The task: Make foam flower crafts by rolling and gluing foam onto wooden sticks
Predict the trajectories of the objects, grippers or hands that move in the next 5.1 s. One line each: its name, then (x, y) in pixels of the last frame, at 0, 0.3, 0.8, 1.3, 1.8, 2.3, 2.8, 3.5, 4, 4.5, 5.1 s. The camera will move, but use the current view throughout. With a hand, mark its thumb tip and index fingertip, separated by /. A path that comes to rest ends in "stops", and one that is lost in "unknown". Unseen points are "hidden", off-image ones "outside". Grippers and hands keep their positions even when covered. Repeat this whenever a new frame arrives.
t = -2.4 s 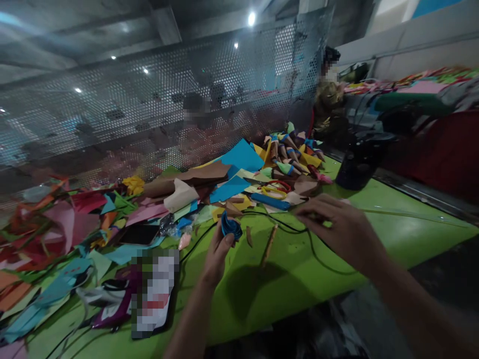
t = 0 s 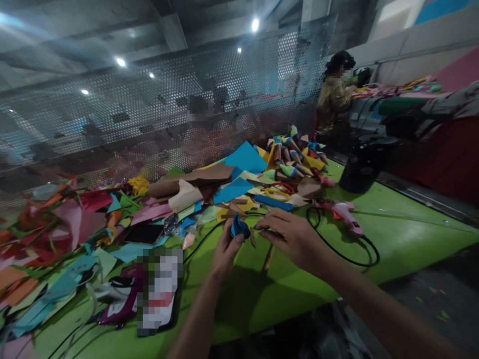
blue foam swirl on brown cone: (239, 228) (239, 228) (240, 228) (240, 228) (241, 231) (244, 234) (244, 233) (244, 231) (242, 229) (244, 232) (244, 246)
left hand: (242, 233)/(243, 226) (242, 232)/(243, 226) (242, 232)/(246, 225) (240, 231)/(245, 227) (241, 234)/(245, 226) (248, 238)/(249, 229) (248, 237)/(247, 228) (249, 238)/(248, 226) (245, 235)/(244, 226) (243, 234)/(250, 228) (238, 245)/(251, 246)
right hand: (261, 231)/(256, 232) (259, 235)/(253, 235) (261, 227)/(255, 224) (260, 233)/(254, 232) (265, 235)/(260, 232) (272, 244)/(267, 244) (267, 252)/(256, 244) (274, 249)/(265, 239) (276, 249)/(266, 237) (275, 247)/(266, 236) (274, 235)/(269, 227)

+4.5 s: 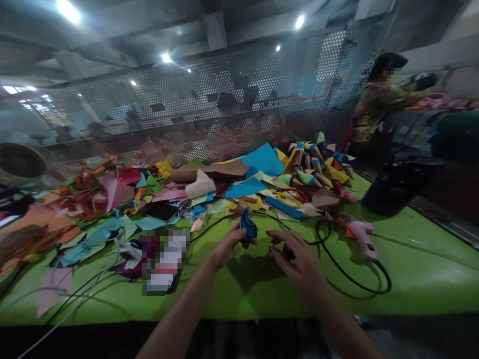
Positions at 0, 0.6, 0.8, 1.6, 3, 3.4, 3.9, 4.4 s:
blue foam swirl on brown cone: (248, 227) (245, 239) (244, 241) (245, 245) (247, 238) stops
left hand: (246, 229)/(254, 225) (239, 237)/(252, 241) (238, 238)/(252, 237) (241, 241)/(252, 242) (246, 241)/(256, 235) (248, 246)/(254, 240) stops
right hand: (275, 248)/(268, 235) (276, 237)/(273, 228) (276, 236)/(273, 228) (252, 247)/(254, 249) (251, 247)/(251, 250) stops

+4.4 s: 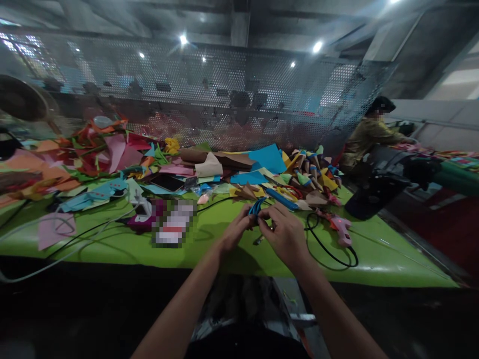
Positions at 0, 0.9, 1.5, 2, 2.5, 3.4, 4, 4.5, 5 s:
left hand: (256, 216)/(258, 213) (261, 219)/(264, 208) (256, 218)/(262, 207) (258, 217)/(262, 208) (257, 215)/(262, 210) (255, 215)/(261, 210) (265, 229)/(262, 215) (266, 223)/(260, 213) (263, 225)/(259, 211)
right hand: (261, 216)/(259, 221) (261, 216)/(261, 218) (260, 217)/(259, 220) (261, 217)/(259, 220) (260, 217)/(258, 220) (260, 218)/(259, 221) (267, 215)/(263, 217) (280, 218)/(276, 217) (279, 228)/(273, 224)

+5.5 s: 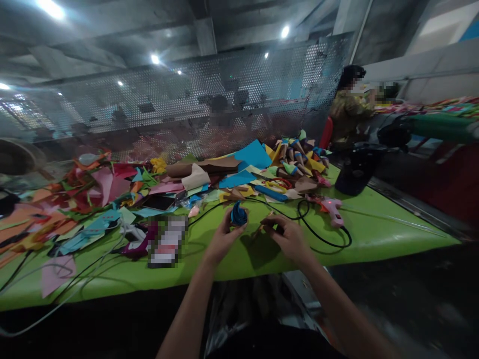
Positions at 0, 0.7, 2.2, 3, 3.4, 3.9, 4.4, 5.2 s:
blue foam swirl on brown cone: (238, 216) (236, 212) (237, 207) (235, 204) (237, 205) (243, 207) stops
wooden pencil-like stick: (257, 231) (257, 231) (257, 231) (270, 222) (279, 216) (271, 203) (270, 201) (271, 199)
left hand: (246, 225)/(241, 211) (245, 223)/(244, 215) (237, 220)/(244, 218) (235, 215)/(242, 215) (235, 216)/(245, 217) (238, 217)/(248, 222) (238, 218)/(250, 219) (239, 218)/(250, 218)
right hand: (266, 226)/(261, 225) (265, 229)/(259, 227) (267, 236)/(254, 230) (273, 233)/(262, 234) (284, 209)/(286, 206) (273, 197)/(276, 193) (272, 197)/(273, 194) (270, 193)/(276, 190)

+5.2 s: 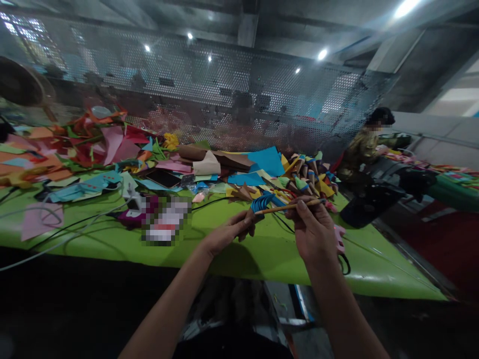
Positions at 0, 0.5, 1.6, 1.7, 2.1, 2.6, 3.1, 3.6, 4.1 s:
blue foam swirl on brown cone: (257, 207) (253, 202) (250, 205) (250, 205) (248, 202) (245, 199) stops
wooden pencil-like stick: (289, 207) (288, 210) (291, 225) stops
left hand: (253, 218)/(259, 220) (248, 214)/(254, 211) (249, 216)/(253, 216) (249, 216)/(253, 216) (245, 213)/(251, 211) (243, 210)/(247, 209) (245, 214)/(245, 210) (246, 214)/(244, 207) (247, 217)/(241, 202)
right hand: (298, 202)/(301, 201) (297, 209)/(302, 209) (303, 218)/(305, 218) (301, 220)/(302, 220) (300, 221)/(299, 220) stops

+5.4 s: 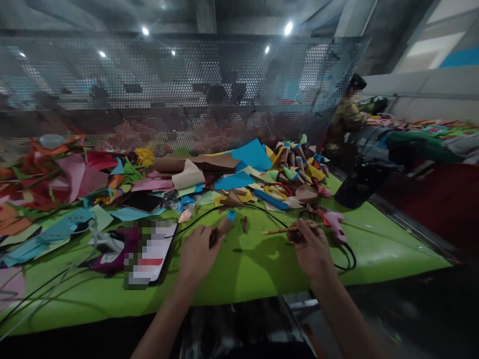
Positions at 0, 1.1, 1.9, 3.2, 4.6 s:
wooden pencil-like stick: (290, 229) (268, 225) (253, 229) stops
small clear plastic packet: (185, 216) (185, 216) (185, 216) (217, 195) (231, 208)
left hand: (220, 236)/(217, 232) (225, 232)/(217, 221) (224, 232)/(221, 231) (221, 200)/(222, 204) (227, 211)/(228, 215)
right hand: (299, 221)/(301, 227) (269, 236)/(266, 230) (264, 246)/(257, 235) (238, 201)/(236, 193) (231, 212)/(233, 207)

